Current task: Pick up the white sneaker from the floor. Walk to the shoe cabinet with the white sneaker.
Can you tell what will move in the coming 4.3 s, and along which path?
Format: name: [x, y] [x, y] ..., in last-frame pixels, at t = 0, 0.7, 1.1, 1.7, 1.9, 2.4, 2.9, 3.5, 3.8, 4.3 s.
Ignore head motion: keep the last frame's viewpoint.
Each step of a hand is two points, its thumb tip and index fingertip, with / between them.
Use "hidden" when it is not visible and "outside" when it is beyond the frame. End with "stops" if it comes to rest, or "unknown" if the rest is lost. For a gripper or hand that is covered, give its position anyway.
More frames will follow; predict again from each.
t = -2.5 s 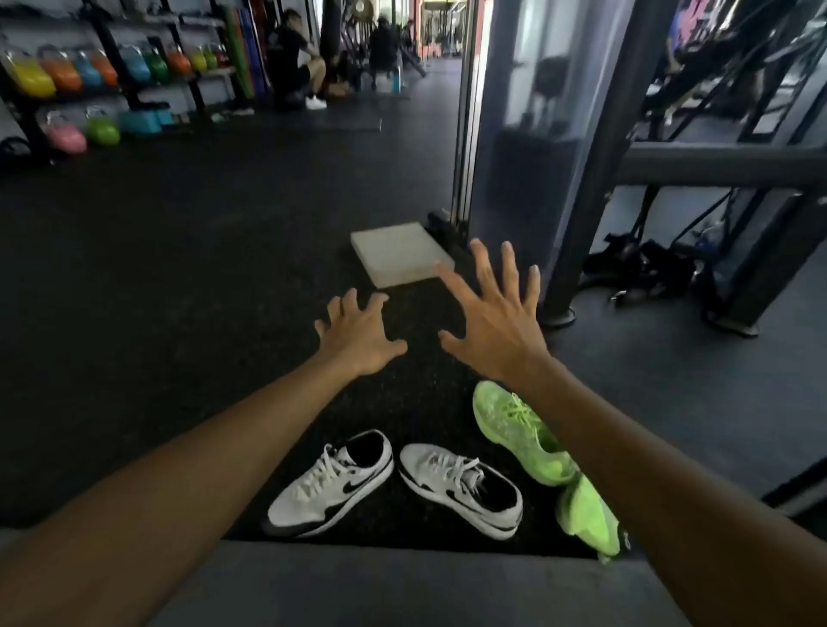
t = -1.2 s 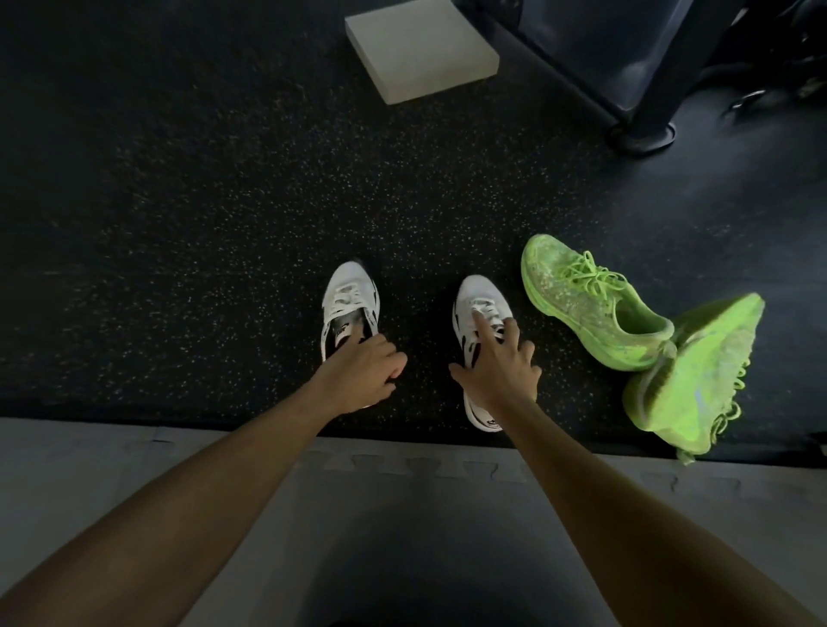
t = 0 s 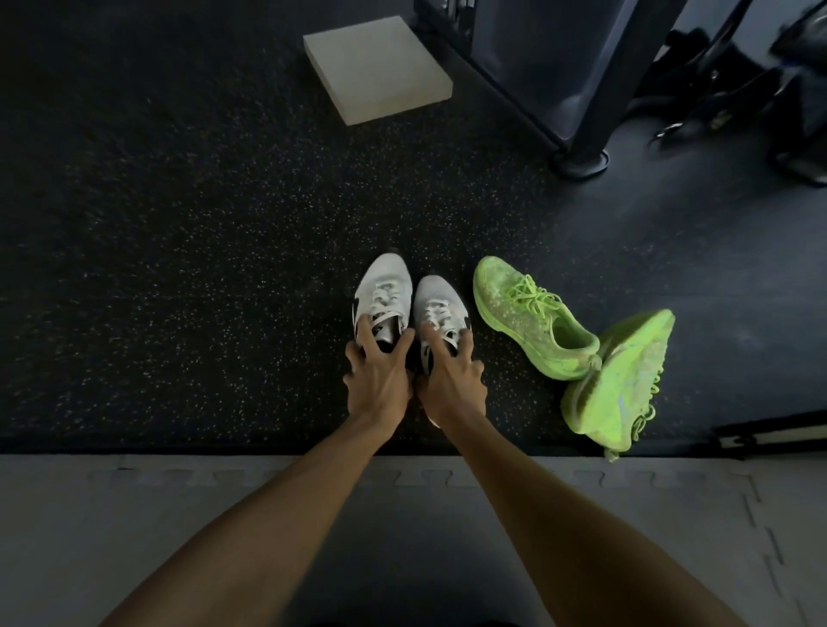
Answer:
white sneaker with black trim: [382, 319] outside outside hidden hidden hidden hidden hidden hidden hidden
white sneaker with black trim: [442, 340] outside outside hidden hidden hidden hidden hidden hidden hidden
left hand: [413, 371]/[407, 323] [484, 24]/outside [495, 50]/outside unknown
right hand: [415, 370]/[429, 318] [493, 10]/outside [504, 34]/outside unknown

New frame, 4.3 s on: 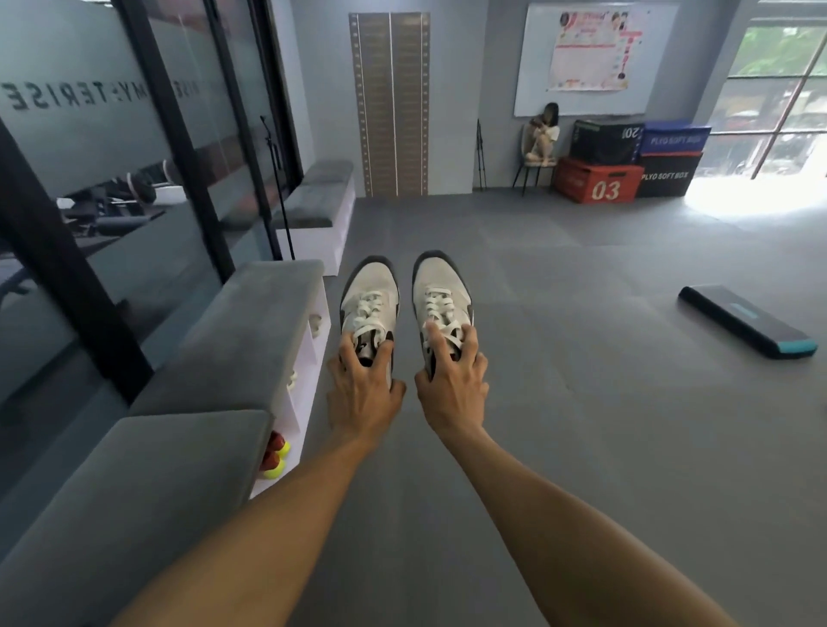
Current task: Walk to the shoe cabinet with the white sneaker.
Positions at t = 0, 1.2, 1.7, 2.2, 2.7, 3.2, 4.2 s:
white sneaker with black trim: [368, 336] [392, 188] [389, 164] [392, 155] [393, 151] [393, 147] [360, 188]
white sneaker with black trim: [443, 334] [428, 183] [419, 163] [418, 149] [420, 148] [418, 142] [369, 188]
left hand: [395, 387]/[382, 348] [405, 206]/[399, 193] [398, 177]/[394, 166] [400, 165]/[396, 157] [400, 159]/[397, 153] [400, 154]/[396, 149] [363, 184]/[356, 187]
right hand: [425, 375]/[431, 325] [421, 201]/[423, 182] [412, 176]/[416, 161] [413, 162]/[415, 150] [415, 159]/[418, 149] [414, 150]/[416, 141] [365, 187]/[359, 189]

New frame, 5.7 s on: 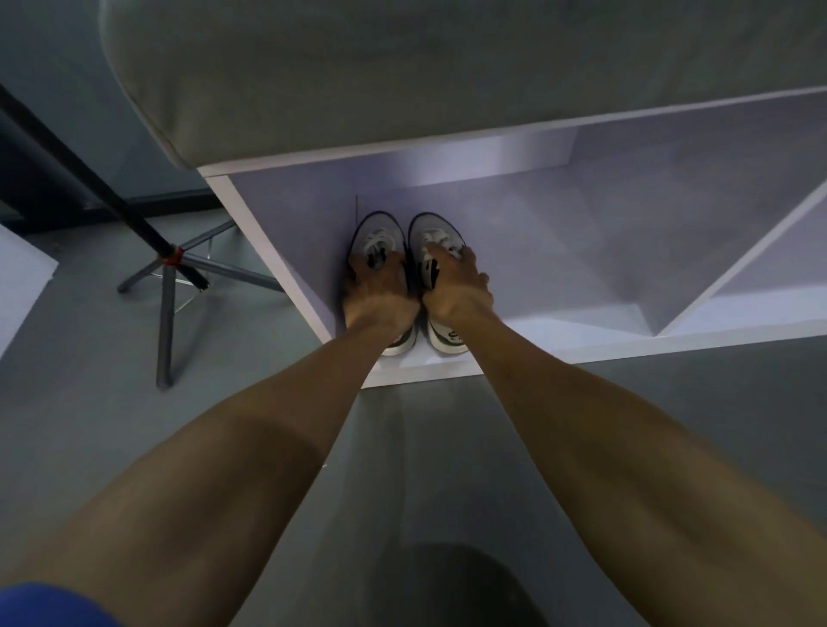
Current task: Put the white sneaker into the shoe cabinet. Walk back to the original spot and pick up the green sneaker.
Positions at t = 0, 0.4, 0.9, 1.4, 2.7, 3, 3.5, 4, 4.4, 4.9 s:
white sneaker with black trim: [380, 278] [380, 277] [381, 278] [382, 280] [81, 205] [81, 205] hidden hidden hidden hidden
right hand: [432, 294]/[430, 245] [416, 281]/[424, 241] [413, 276]/[420, 240] [402, 282]/[421, 247] unknown

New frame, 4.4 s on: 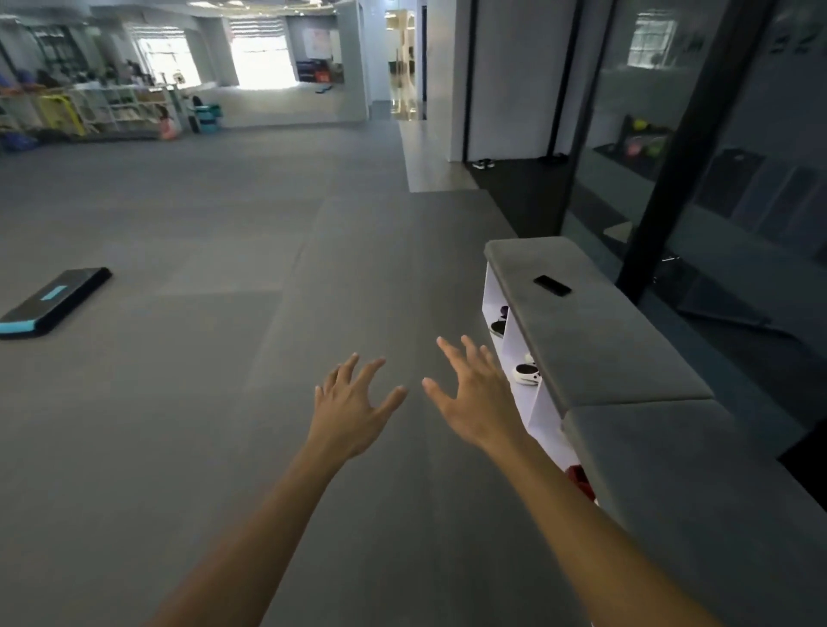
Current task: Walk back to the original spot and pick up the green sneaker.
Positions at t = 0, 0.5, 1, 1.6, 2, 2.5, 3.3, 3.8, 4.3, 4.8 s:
left hand: [404, 382]/[384, 353] [383, 254]/[371, 248] [390, 193]/[384, 188] [409, 159]/[405, 157] [433, 137]/[432, 136] [467, 123]/[466, 122] [546, 133]/[552, 131] [558, 186]/[564, 185] [550, 241]/[557, 240] [549, 253]/[553, 253]
right hand: [427, 371]/[442, 331] [415, 249]/[423, 231] [410, 193]/[419, 184] [422, 158]/[429, 152] [443, 142]/[451, 138] [476, 126]/[484, 122] [549, 134]/[561, 133] [565, 179]/[574, 178] [552, 238]/[561, 238] [549, 249]/[555, 254]

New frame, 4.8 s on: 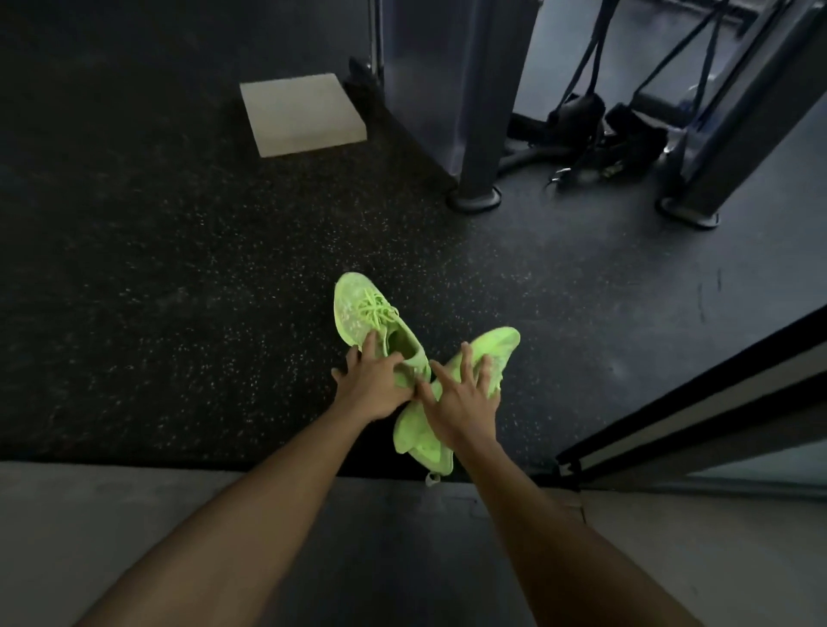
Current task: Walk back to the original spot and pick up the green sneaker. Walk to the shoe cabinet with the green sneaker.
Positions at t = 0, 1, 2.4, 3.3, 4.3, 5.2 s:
neon green sneaker: [380, 331] [369, 360] [345, 230] hidden hidden hidden
neon green sneaker: [455, 398] [454, 381] [454, 256] hidden hidden hidden
left hand: [420, 387]/[401, 358] [388, 417]/[364, 402] [368, 300]/[366, 241] unknown
right hand: [418, 378]/[431, 359] [439, 385]/[437, 363] [430, 310]/[431, 242] unknown

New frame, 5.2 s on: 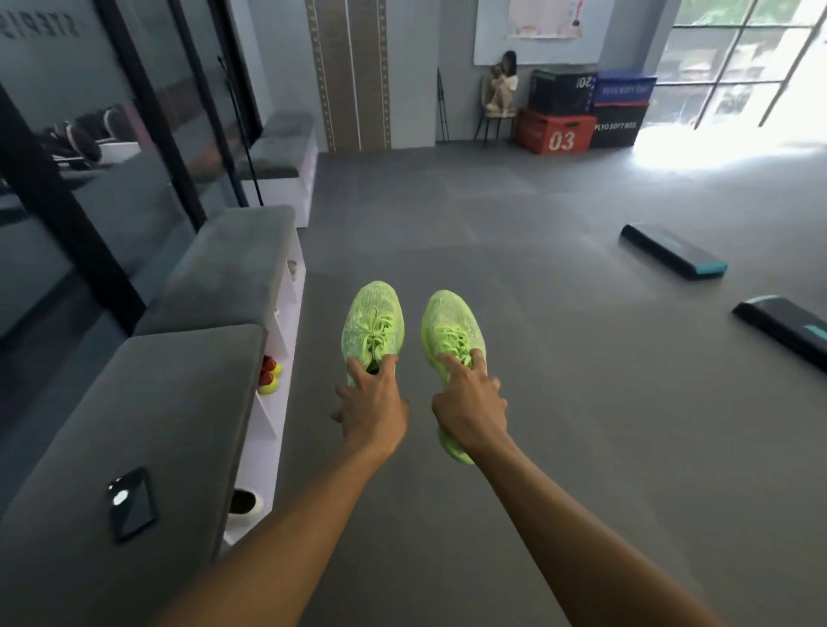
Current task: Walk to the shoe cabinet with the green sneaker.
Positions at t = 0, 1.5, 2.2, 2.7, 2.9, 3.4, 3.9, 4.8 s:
neon green sneaker: [372, 349] [340, 138] [341, 112] [352, 100] [352, 101] [354, 103] [349, 102] [328, 132]
neon green sneaker: [455, 366] [367, 140] [363, 115] [371, 102] [372, 101] [377, 99] [369, 96] [333, 126]
left hand: [389, 388]/[390, 352] [347, 151]/[346, 141] [346, 121]/[346, 113] [357, 111]/[356, 103] [356, 112]/[355, 104] [357, 111]/[357, 105] [356, 109]/[353, 104] [331, 130]/[326, 133]
right hand: [446, 394]/[436, 349] [364, 150]/[363, 137] [361, 120]/[360, 111] [369, 109]/[369, 101] [371, 109]/[370, 102] [375, 107]/[375, 101] [370, 102]/[367, 97] [333, 125]/[327, 128]

